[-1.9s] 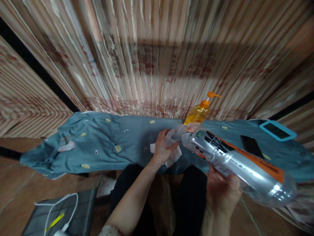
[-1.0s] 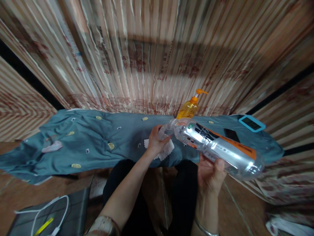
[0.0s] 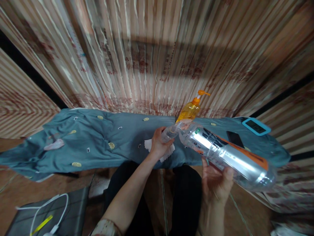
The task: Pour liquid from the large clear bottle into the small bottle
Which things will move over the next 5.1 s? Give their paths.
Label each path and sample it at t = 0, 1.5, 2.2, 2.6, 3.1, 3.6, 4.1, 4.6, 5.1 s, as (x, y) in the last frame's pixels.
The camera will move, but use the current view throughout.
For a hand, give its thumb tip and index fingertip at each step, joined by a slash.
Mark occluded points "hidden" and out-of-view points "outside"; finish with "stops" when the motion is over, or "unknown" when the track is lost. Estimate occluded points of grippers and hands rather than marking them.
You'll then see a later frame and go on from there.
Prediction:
large clear bottle with silver and orange label: (226, 155) (224, 156) (218, 152) (219, 152) (219, 151) (219, 151) (219, 151) (219, 149) (217, 149)
right hand: (227, 166)/(231, 150) (223, 164)/(224, 151) (222, 162)/(220, 150) (223, 162)/(220, 150) (222, 161)/(222, 148) (222, 161)/(221, 148) (223, 162)/(220, 149) (223, 159)/(220, 148) (223, 159)/(223, 146)

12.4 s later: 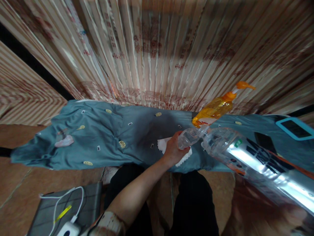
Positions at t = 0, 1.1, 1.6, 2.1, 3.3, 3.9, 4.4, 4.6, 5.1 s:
right hand: (300, 201)/(291, 165) (302, 201)/(279, 169) (302, 202)/(290, 169) (300, 209)/(291, 166) (284, 197)/(284, 165) (284, 195)/(284, 168) (282, 194)/(282, 166) (281, 193)/(285, 164) (285, 195)/(286, 165)

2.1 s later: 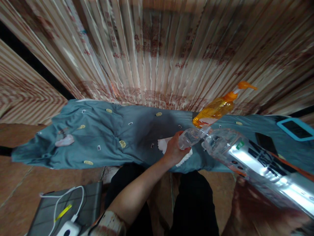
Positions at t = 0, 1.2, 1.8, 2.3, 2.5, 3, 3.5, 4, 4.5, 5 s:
large clear bottle with silver and orange label: (266, 172) (272, 174) (269, 174) (268, 173) stops
right hand: (303, 211)/(293, 166) (286, 199)/(286, 166) (286, 196)/(286, 169) (284, 195)/(284, 167) (283, 194)/(288, 165) (287, 196)/(289, 166) (290, 197)/(284, 170) (291, 199)/(285, 168) (286, 196)/(288, 165) (286, 195)/(282, 169)

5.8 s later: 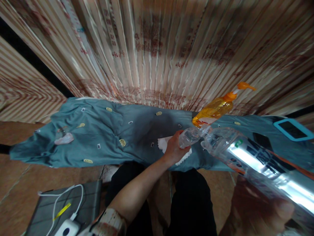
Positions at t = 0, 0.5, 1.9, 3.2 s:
right hand: (285, 192)/(278, 166) (282, 192)/(279, 166) (278, 189)/(279, 164) (279, 191)/(283, 164)

